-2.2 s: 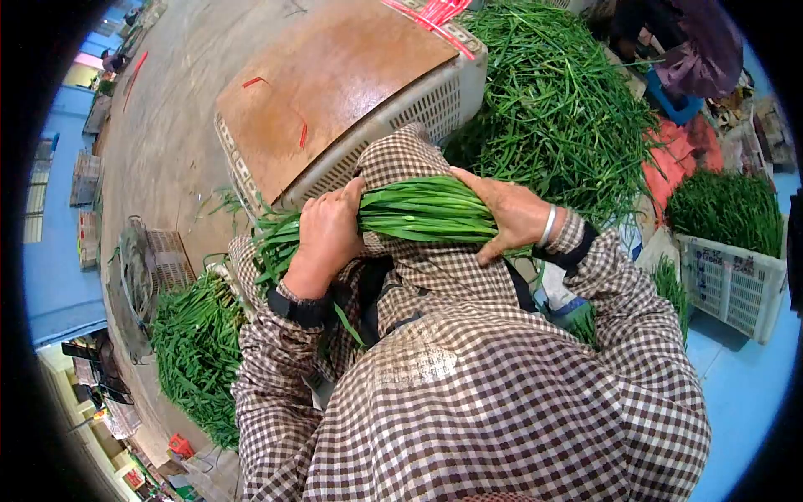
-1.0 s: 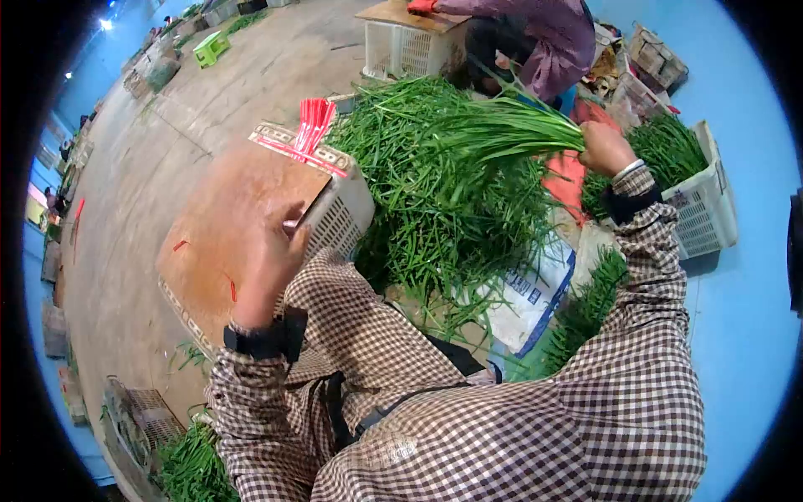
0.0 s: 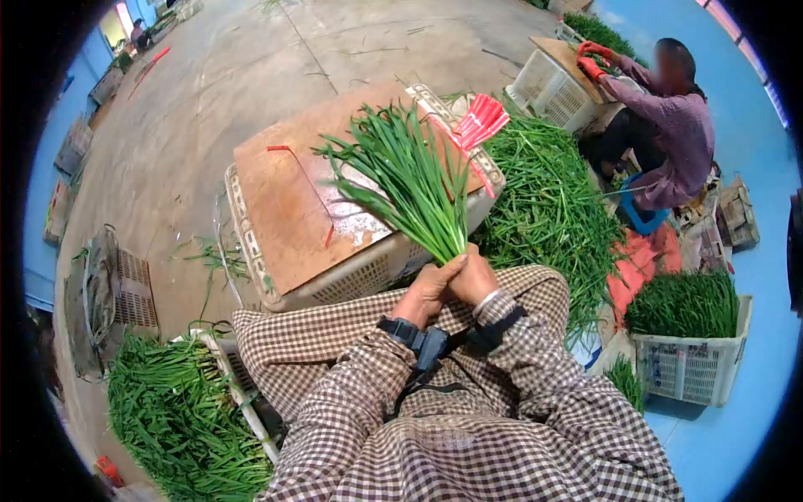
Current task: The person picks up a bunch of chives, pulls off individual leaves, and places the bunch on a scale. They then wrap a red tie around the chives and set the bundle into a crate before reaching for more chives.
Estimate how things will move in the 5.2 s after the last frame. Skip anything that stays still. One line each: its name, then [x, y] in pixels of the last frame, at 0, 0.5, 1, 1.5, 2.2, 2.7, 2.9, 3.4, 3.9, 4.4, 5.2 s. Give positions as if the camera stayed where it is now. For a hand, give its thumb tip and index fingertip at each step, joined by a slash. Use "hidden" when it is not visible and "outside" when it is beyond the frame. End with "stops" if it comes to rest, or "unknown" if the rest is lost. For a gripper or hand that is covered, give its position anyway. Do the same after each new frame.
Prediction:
bunch of green chives: [417, 188] [409, 210] [405, 206] [407, 205] [404, 209] [407, 204] [410, 204] [411, 205] [411, 201] [414, 209] [418, 212]
left hand: [458, 253]/[466, 257] [450, 267]/[459, 262] [457, 271]/[457, 268] [455, 266]/[453, 265] [455, 273]/[453, 269] [455, 272]/[451, 270] [454, 270]/[451, 268] [448, 271]/[449, 270] [446, 273]/[452, 269] [445, 272]/[453, 269] [435, 262]/[451, 261]
right hand: [448, 268]/[465, 251] [468, 267]/[477, 260] [410, 218]/[414, 212] [429, 225]/[431, 218] [390, 176]/[396, 166] [410, 164]/[415, 171] [435, 177]/[435, 175] [475, 136]/[473, 127] [433, 153]/[432, 145] [458, 152]/[457, 151] [578, 151]/[587, 147]

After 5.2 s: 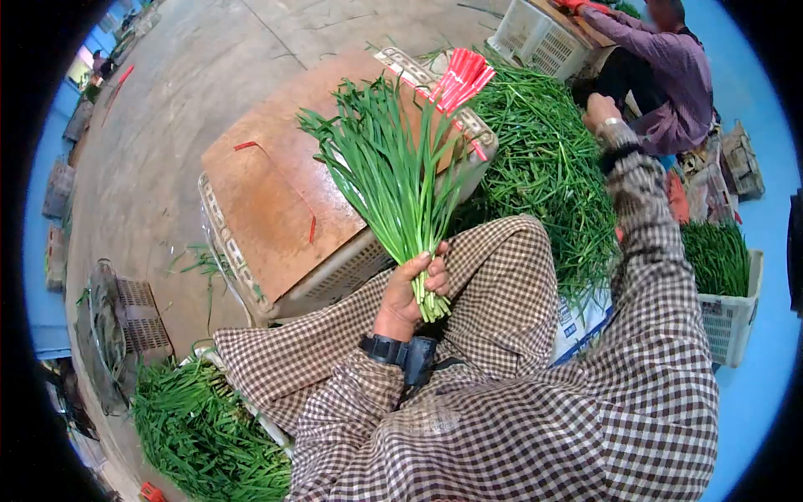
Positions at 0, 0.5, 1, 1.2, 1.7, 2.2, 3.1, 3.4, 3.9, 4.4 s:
bunch of green chives: [399, 195] [412, 241] [351, 57] [331, 69] [361, 43] [529, 119] [614, 181] [622, 195] [601, 221] [512, 287]
left hand: [425, 250]/[444, 243] [430, 268]/[446, 265] [367, 111]/[360, 91] [374, 90]/[372, 82] [394, 94]/[386, 77] [381, 161]/[376, 148] [339, 280]/[337, 277] [367, 258]/[323, 227] [493, 271]/[474, 235] [417, 296]/[413, 282]
right hand: [578, 99]/[588, 94] [407, 207]/[382, 216] [361, 146]/[346, 90] [341, 135]/[337, 79] [356, 113]/[361, 71] [511, 100]/[482, 86] [582, 158]/[572, 117] [584, 172]/[566, 122] [556, 219]/[538, 175] [544, 318]/[548, 285]

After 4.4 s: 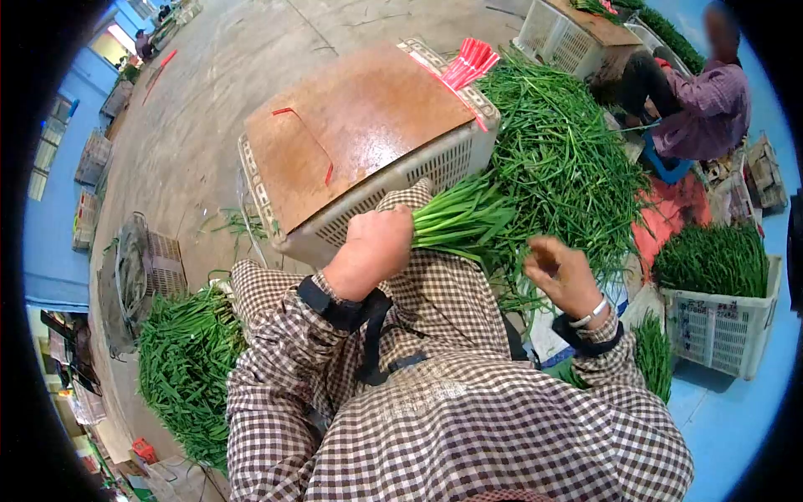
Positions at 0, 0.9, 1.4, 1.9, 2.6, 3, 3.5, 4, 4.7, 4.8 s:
bunch of green chives: [467, 216] [354, 72] [337, 112] [311, 120] [336, 124] [295, 167] stops
bunch of green chives: hidden hidden hidden hidden hidden hidden [253, 411] [253, 411] [231, 407] [231, 406]
left hand: [397, 236]/[396, 223] [303, 155]/[287, 138] [360, 168]/[333, 144] [320, 139]/[306, 128] [280, 144]/[268, 122] [197, 424]/[196, 416] [267, 448]/[267, 445] [259, 451]/[269, 451] [249, 453]/[251, 445] [245, 437]/[251, 428]
right hand: [524, 281]/[531, 247] [367, 82]/[357, 72] [335, 128]/[322, 110] [340, 126]/[322, 113] [346, 136]/[325, 116] [300, 159]/[276, 137] [238, 417]/[228, 399] [268, 432]/[231, 401] [237, 407]/[227, 394] [238, 406]/[228, 395]

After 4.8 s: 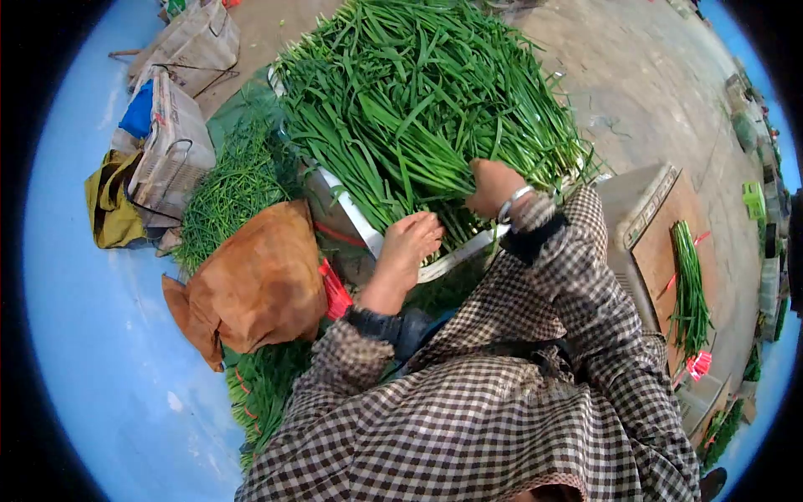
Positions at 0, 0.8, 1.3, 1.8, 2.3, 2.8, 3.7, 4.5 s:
bunch of green chives: [427, 157] [415, 190] [428, 173] [452, 157] [617, 254] [624, 287] [611, 357] [612, 341]
left hand: [432, 213]/[433, 211] [398, 194]/[426, 192] [415, 168]/[449, 181] [404, 178]/[436, 205] [425, 181]/[421, 187] [734, 229]/[720, 237] [633, 388]/[620, 396] [613, 371]/[610, 367]
right hand: [471, 196]/[476, 175] [522, 188]/[517, 192] [414, 208]/[435, 194] [497, 233]/[497, 207] [682, 300]/[686, 260] [699, 315]/[708, 278] [669, 360]/[679, 343] [653, 404]/[655, 397]

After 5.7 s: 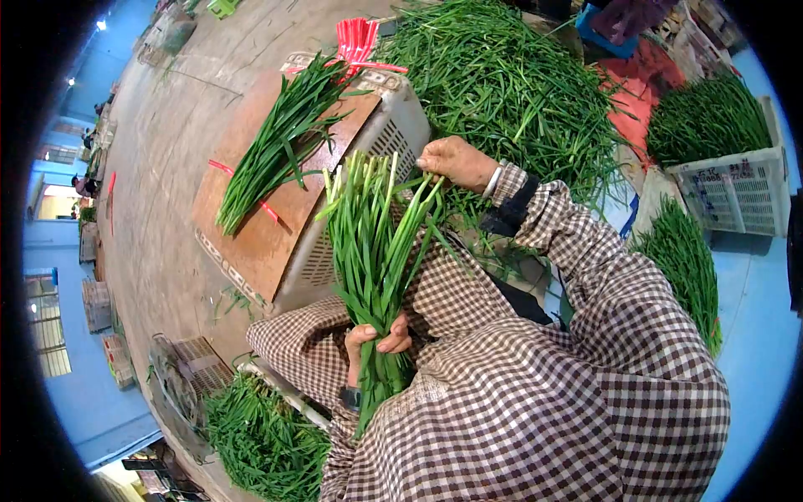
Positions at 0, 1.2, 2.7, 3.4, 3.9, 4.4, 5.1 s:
left hand: [372, 325]/[396, 292] [370, 320]/[402, 295] [362, 328]/[399, 312] unknown
right hand: [417, 159]/[428, 169] [466, 116]/[479, 110] [436, 193]/[431, 189] [417, 182]/[422, 148] [427, 133]/[428, 137] [410, 190]/[417, 192] [407, 166]/[399, 148]

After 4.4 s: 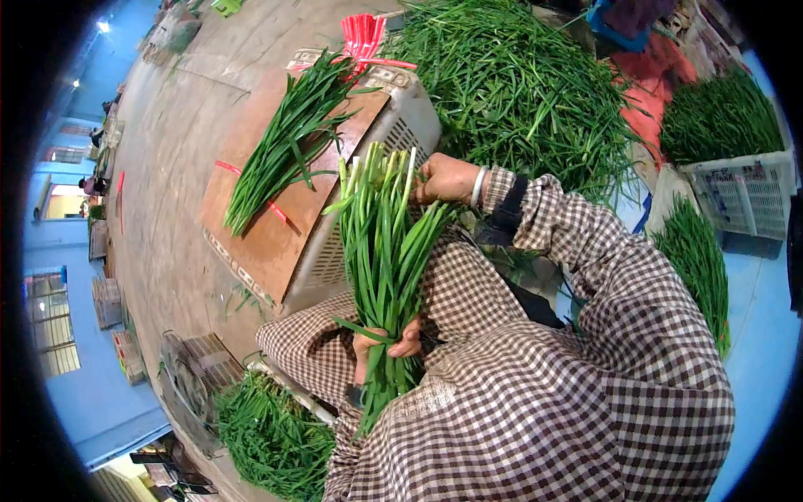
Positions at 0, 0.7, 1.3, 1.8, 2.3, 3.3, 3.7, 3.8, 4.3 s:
bunch of green chives: hidden [390, 268] [392, 269] [392, 269] [387, 251] [389, 266] stops
right hand: [418, 191]/[426, 192] [414, 169]/[405, 151] [454, 103]/[468, 95] [454, 146]/[453, 140] [416, 156]/[418, 140] [449, 171]/[436, 160] [523, 71]/[523, 65] [521, 67]/[530, 57] [399, 193]/[401, 169]

